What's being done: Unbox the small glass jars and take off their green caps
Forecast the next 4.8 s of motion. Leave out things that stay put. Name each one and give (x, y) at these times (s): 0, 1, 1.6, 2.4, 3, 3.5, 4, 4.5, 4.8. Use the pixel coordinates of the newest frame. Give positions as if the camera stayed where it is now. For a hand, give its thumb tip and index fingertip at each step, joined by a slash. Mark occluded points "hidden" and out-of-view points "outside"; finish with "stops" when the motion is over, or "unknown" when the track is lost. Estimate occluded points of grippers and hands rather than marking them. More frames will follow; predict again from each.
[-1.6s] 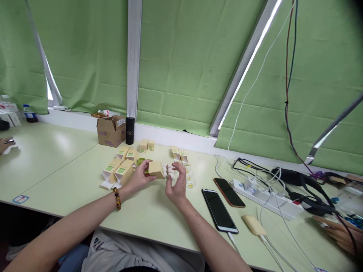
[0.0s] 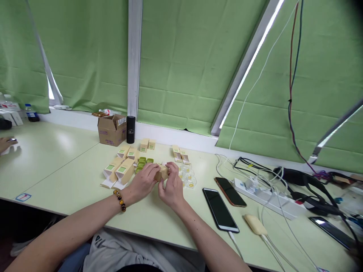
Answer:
pale yellow carton with green label: (163, 173) (163, 171) (162, 172) (161, 168) (158, 165) (158, 165) (160, 168) (157, 166) (152, 161)
green cap: hidden hidden hidden hidden (170, 169) (171, 170) (161, 180) (172, 173) (165, 186)
small clear glass jar: hidden hidden hidden hidden (163, 172) (165, 172) (166, 173) (167, 174) (161, 186)
left hand: (157, 177)/(163, 170) (156, 176)/(164, 166) (154, 175)/(162, 169) (152, 173)/(164, 164) (151, 170)/(160, 159) (151, 171)/(161, 160) (153, 175)/(164, 165) (149, 170)/(159, 159) (149, 167)/(154, 153)
right hand: (162, 180)/(165, 165) (174, 172)/(165, 166) (170, 176)/(164, 170) (162, 169)/(162, 173) (175, 165)/(177, 168) (177, 165)/(177, 169) (162, 173)/(165, 176) (175, 166)/(178, 170) (168, 181)/(168, 182)

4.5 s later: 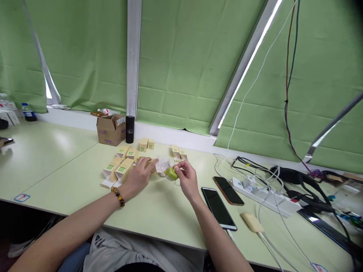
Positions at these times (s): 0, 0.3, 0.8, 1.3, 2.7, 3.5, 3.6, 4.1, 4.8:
pale yellow carton with green label: (156, 165) (152, 161) (146, 158) (150, 155) (152, 157) (160, 164) stops
green cap: (172, 173) (165, 186) (166, 177) (162, 183) (161, 185) stops
small clear glass jar: (167, 174) (161, 186) (161, 187) (161, 190) stops
left hand: (149, 170)/(158, 159) (149, 166)/(153, 153) (148, 159)/(146, 149) (145, 159)/(148, 153) (147, 160)/(152, 154) (151, 162)/(155, 157) (150, 162)/(153, 155) (155, 169)/(153, 156) (155, 173)/(153, 158)
right hand: (175, 165)/(177, 170) (167, 180)/(167, 182) (169, 171)/(169, 174) (165, 177)/(162, 180) (164, 181)/(161, 182) (162, 167)/(160, 164) (164, 163)/(162, 162) (163, 164)/(162, 162) (162, 166)/(163, 164)

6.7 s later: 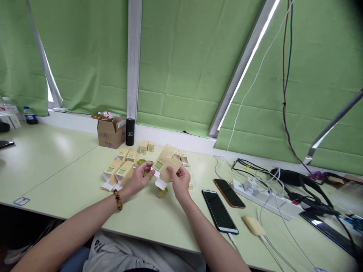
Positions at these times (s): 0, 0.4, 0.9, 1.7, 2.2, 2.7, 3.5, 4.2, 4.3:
pale yellow carton with green label: (167, 163) (158, 177) (163, 177) (155, 151) (164, 152) (165, 153) (168, 154) stops
green cap: (162, 191) (162, 191) (162, 191) (162, 191) (162, 191) (162, 191) (162, 191) (161, 177) (162, 173)
small clear glass jar: (162, 195) (162, 195) (162, 195) (162, 195) (162, 195) (162, 195) (162, 195) (162, 184) (165, 180)
left hand: (156, 171)/(156, 166) (149, 169)/(150, 168) (151, 171)/(154, 172) (157, 152)/(150, 159) (165, 149)/(162, 149) unknown
right hand: (169, 166)/(169, 165) (167, 177)/(163, 172) (169, 174)/(166, 170) (170, 167)/(170, 166) (167, 178)/(165, 178) (165, 181)/(162, 181) (178, 175)/(172, 172) (171, 172)/(169, 170) (169, 170)/(166, 171)

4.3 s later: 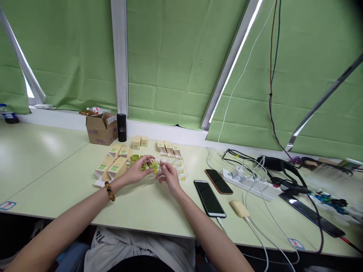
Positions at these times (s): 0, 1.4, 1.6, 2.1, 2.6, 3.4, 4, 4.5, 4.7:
green cap: (154, 167) (154, 167) (152, 168) (148, 166) (141, 159) (140, 159) (139, 159) (141, 160) (143, 161)
small clear glass jar: (158, 174) (157, 174) (155, 175) (156, 173) (157, 168) (182, 176) (184, 182) stops
white inner cap: hidden hidden hidden (152, 168) (145, 160) (144, 159) (144, 159) (145, 159) (147, 162)
left hand: (154, 170)/(155, 159) (152, 168)/(154, 165) (151, 165)/(150, 167) (147, 160)/(146, 163) (140, 153)/(139, 157) (139, 155)/(138, 157) (140, 154)/(138, 157) (143, 156)/(142, 158) (145, 159)/(143, 160)
right hand: (162, 164)/(160, 165) (157, 173)/(158, 161) (156, 173)/(155, 166) (153, 175)/(154, 166) (156, 174)/(161, 163) (186, 174)/(183, 178) (190, 186)/(188, 188) (158, 169)/(159, 158) (145, 169)/(150, 157)

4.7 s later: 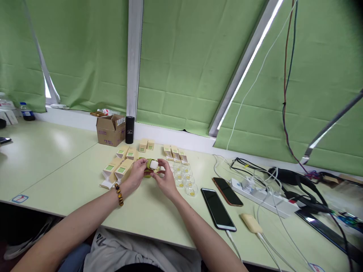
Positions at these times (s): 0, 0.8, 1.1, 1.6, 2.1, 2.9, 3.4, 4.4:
green cap: (150, 164) (159, 169) (161, 170) (157, 163) (160, 169) (163, 170) (162, 170) (161, 174)
white inner cap: (154, 165) (161, 166) (159, 168) hidden hidden (163, 166) (159, 170) (160, 172)
left hand: (152, 162)/(150, 163) (158, 168)/(156, 164) (163, 176)/(161, 165) (155, 163)/(159, 166) (157, 164)/(163, 173) (155, 171)/(161, 159) (156, 173)/(163, 167) (157, 174)/(165, 169)
right hand: (151, 172)/(157, 160) (157, 172)/(163, 165) (160, 175)/(163, 167) (160, 173)/(166, 164) (161, 176)/(164, 166) (159, 172)/(162, 163) (159, 173)/(160, 162) (162, 170)/(157, 165)

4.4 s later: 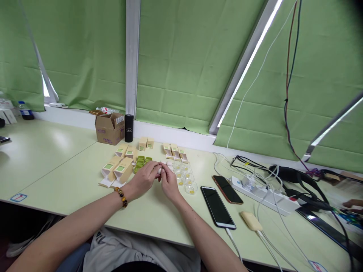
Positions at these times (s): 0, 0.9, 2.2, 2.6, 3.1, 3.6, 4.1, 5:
green cap: (161, 172) (161, 168) (185, 156) (187, 155) (184, 155) (178, 156) (161, 166) (160, 168)
white inner cap: (159, 171) (157, 167) (163, 171) (171, 176) (171, 177) (171, 180) hidden hidden
left hand: (156, 172)/(165, 167) (153, 170)/(160, 162) (162, 172)/(163, 166) (172, 180)/(170, 182) (172, 181)/(172, 182) (162, 167)/(166, 167) (154, 171)/(159, 164) (154, 168)/(154, 174)
right hand: (162, 168)/(156, 163) (159, 173)/(159, 161) (183, 158)/(189, 153) (186, 157)/(191, 153) (183, 158)/(188, 153) (178, 160)/(181, 153) (161, 171)/(164, 161) (158, 173)/(162, 165)

